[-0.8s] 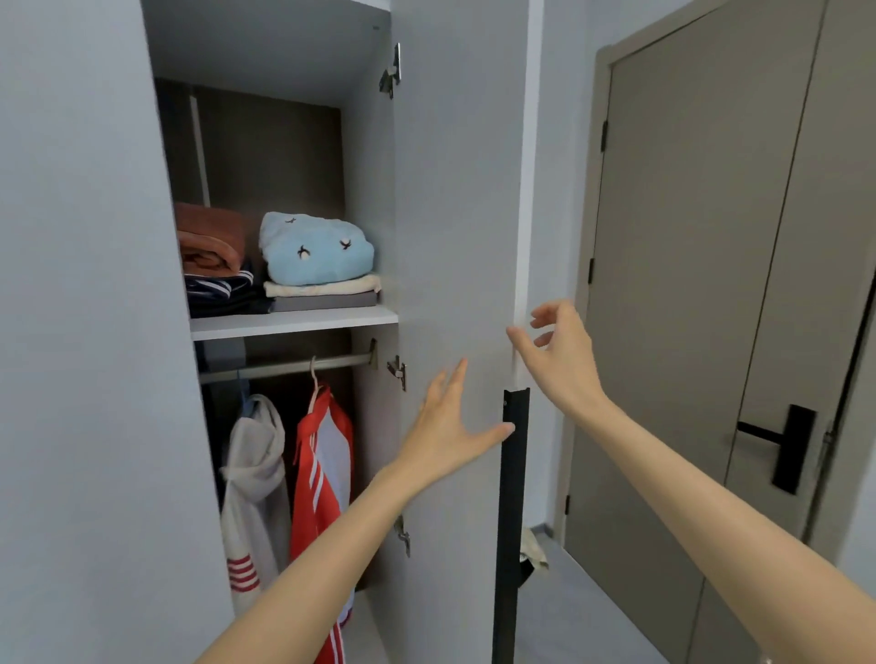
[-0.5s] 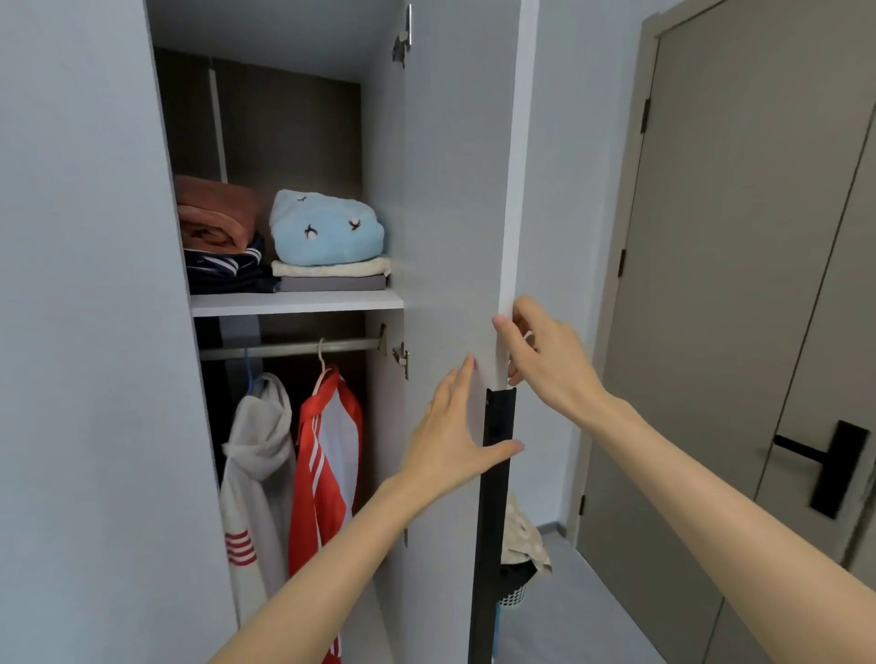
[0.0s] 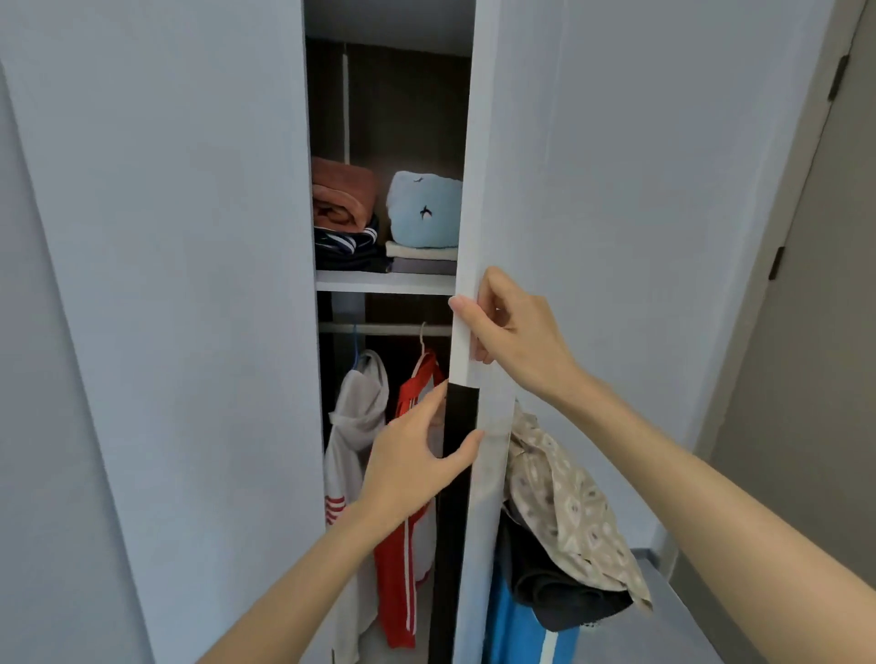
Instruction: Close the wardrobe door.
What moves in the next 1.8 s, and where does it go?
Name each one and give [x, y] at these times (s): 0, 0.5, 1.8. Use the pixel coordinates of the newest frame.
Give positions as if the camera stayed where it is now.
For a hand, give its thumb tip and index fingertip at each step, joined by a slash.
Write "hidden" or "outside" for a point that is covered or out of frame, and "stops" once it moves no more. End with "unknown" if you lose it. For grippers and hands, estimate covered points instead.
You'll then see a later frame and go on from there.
white wardrobe door with black handle: [489, 253] [415, 265] [398, 265]
left hand: [483, 428]/[463, 378] [330, 362]/[326, 349] [309, 324]/[294, 282]
right hand: [453, 294]/[485, 317] [317, 275]/[330, 282] [320, 279]/[322, 269]

